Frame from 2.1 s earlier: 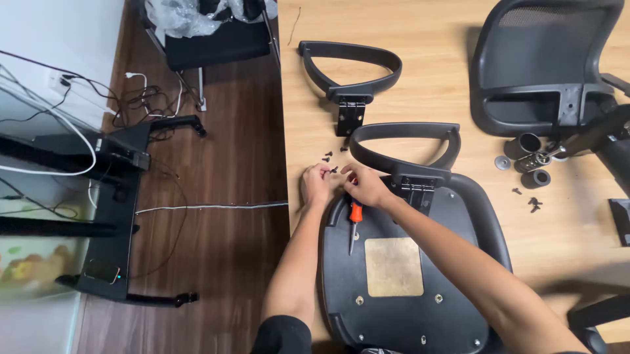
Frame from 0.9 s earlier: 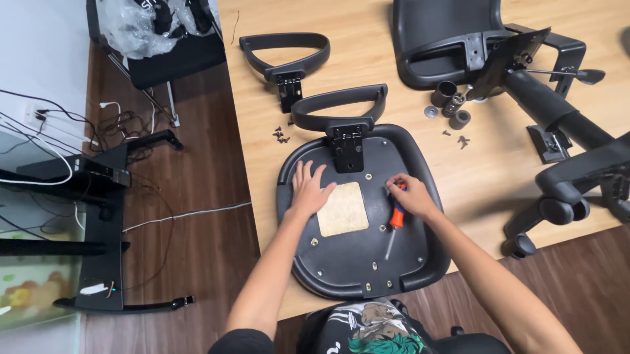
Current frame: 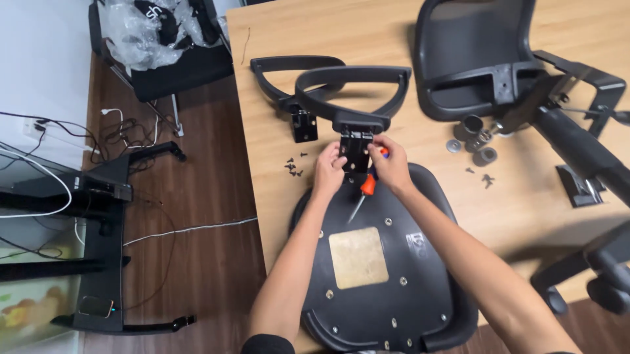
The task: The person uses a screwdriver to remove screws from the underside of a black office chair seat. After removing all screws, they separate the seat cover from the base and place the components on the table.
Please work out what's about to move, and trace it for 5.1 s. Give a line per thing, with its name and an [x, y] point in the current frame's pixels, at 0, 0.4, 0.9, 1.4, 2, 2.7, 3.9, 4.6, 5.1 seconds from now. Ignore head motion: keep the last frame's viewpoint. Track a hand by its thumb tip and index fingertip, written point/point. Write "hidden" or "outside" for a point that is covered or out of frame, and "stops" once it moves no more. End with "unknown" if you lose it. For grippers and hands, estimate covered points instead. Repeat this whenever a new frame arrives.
black chair seat: [379, 261] [379, 261] [379, 261] [379, 261] [376, 261] [391, 276] [388, 269] [396, 258] [399, 271]
black loop armrest with bracket: [356, 113] [303, 89] [298, 83] [299, 83] [289, 85] stops
orange and blue screwdriver: [368, 186] [335, 150] [326, 146] [331, 154] [399, 230] [413, 257] [419, 254] [388, 239] [341, 230]
left hand: [344, 159]/[344, 145] [310, 131]/[308, 122] [295, 124]/[291, 111] [308, 118]/[298, 110] [338, 200]/[329, 175] [348, 257]/[314, 226] [340, 220]/[338, 197] [334, 257]/[326, 237] [328, 240]/[296, 224]
right hand: [370, 146]/[369, 142] [329, 118]/[324, 108] [319, 117]/[317, 102] [322, 125]/[319, 107] [382, 197]/[381, 187] [395, 226]/[401, 198] [410, 220]/[425, 202] [367, 208]/[369, 185] [334, 203]/[340, 202]

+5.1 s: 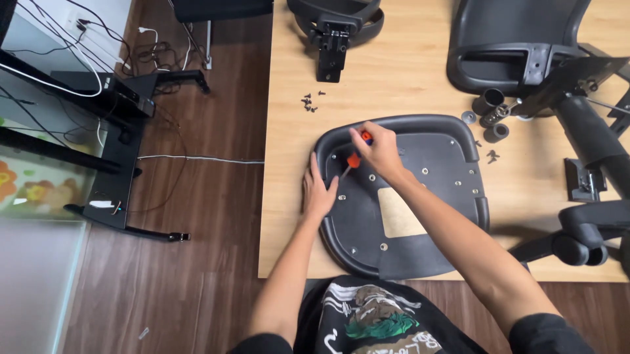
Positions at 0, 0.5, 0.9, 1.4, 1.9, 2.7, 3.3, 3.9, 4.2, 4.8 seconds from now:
orange and blue screwdriver: [353, 160] [344, 159] [340, 151] [338, 153] [334, 152] [330, 158] [320, 155] [325, 149] [328, 146] [330, 144]
left hand: [336, 178]/[310, 153] [336, 166]/[337, 153] [337, 166]/[335, 158] [338, 165]/[336, 158] [337, 164]/[334, 159] [336, 164]/[333, 159] [328, 157]/[326, 154] [337, 147]/[328, 143] [329, 147]/[330, 147] [338, 149]/[334, 145]
right hand: [354, 131]/[360, 133] [343, 153]/[350, 141] [339, 145]/[349, 135] [328, 139]/[349, 137] [326, 128]/[344, 133] [321, 144]/[332, 138] [326, 157]/[319, 149] [323, 152]/[315, 140] [311, 147]/[323, 132] [335, 154]/[327, 145]

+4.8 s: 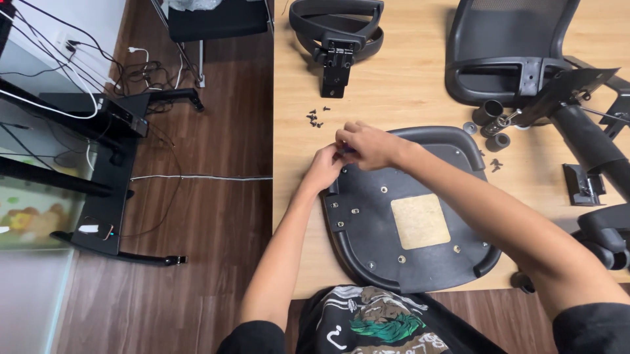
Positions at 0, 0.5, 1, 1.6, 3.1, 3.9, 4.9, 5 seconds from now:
orange and blue screwdriver: [345, 152] [346, 159] [345, 162] [350, 165] [346, 163] [349, 157] stops
left hand: [350, 157]/[346, 153] [353, 184]/[332, 144] [351, 182]/[327, 150] [347, 175]/[326, 158] [344, 176]/[326, 160] [345, 175]/[327, 160] [344, 176]/[326, 161] [345, 177]/[323, 164]
right hand: [352, 162]/[343, 153] [336, 148]/[351, 140] [342, 154]/[338, 147] [349, 153]/[354, 151] [347, 153]/[349, 148] [331, 144]/[349, 140] [340, 149]/[352, 143] [348, 146]/[358, 146]

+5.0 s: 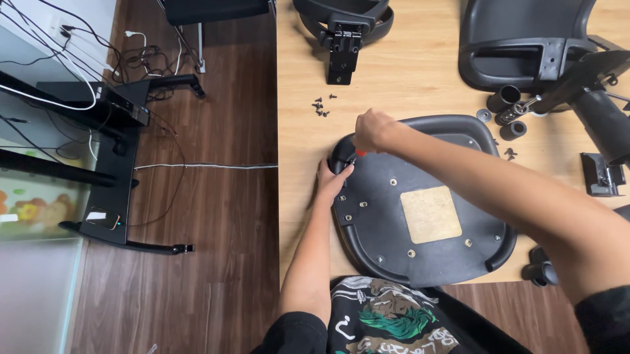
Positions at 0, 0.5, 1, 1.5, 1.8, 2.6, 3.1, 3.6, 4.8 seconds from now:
right hand: [357, 136]/[367, 136] [355, 149]/[365, 148] [346, 137]/[367, 138] [355, 145]/[371, 142] [354, 153]/[352, 144] [350, 146]/[355, 141] [355, 143]/[366, 136] [347, 149]/[350, 145] [336, 138]/[348, 121]

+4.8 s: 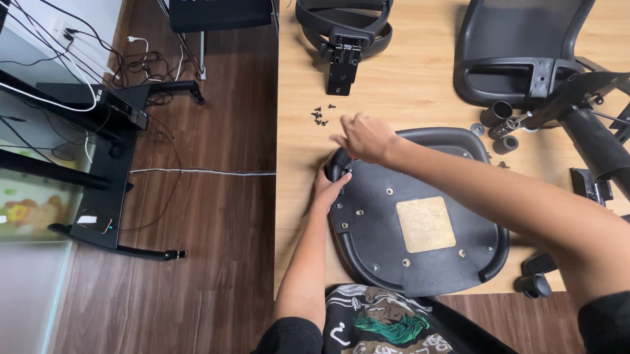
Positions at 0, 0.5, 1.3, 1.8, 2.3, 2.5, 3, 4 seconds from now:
orange and blue screwdriver: [353, 157] [350, 158] [348, 159] [341, 109] [345, 106] [346, 107] [378, 100] [509, 144]
small silver screw: [349, 171] [350, 170] [348, 169] [328, 128] [314, 116] [311, 117] [326, 117] [365, 117]
left hand: [350, 176]/[332, 161] [351, 176]/[331, 160] [351, 174]/[347, 166] [328, 133]/[326, 129] [314, 130]/[312, 127] [311, 131]/[310, 127] [329, 116]/[332, 111] [460, 164]/[466, 151]
right hand: [333, 144]/[346, 129] [353, 155]/[344, 152] [351, 153]/[342, 144] [349, 105]/[343, 87] [351, 104]/[362, 92] [354, 104]/[366, 95] [384, 97]/[394, 82] [516, 143]/[528, 131]

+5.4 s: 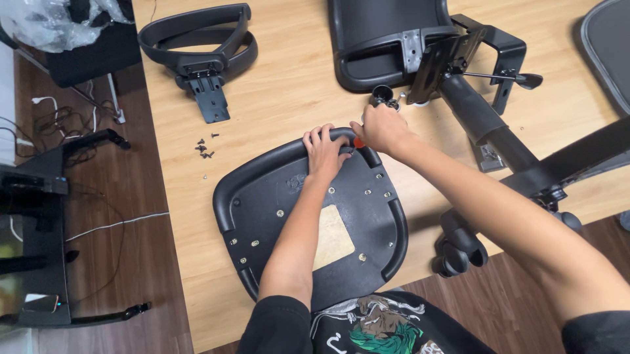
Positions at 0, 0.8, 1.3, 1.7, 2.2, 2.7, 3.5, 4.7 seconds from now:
left hand: [349, 157]/[348, 143] [356, 165]/[341, 123] [355, 163]/[339, 123] [354, 164]/[337, 125] [355, 164]/[338, 124] [358, 149]/[359, 143] [361, 143]/[358, 136] [365, 147]/[365, 140]
right hand: [351, 124]/[373, 123] [365, 140]/[350, 128] [350, 132]/[365, 125] [361, 143]/[363, 127] [350, 131]/[368, 125] [348, 132]/[359, 127] [352, 142]/[356, 123] [356, 129]/[370, 124]

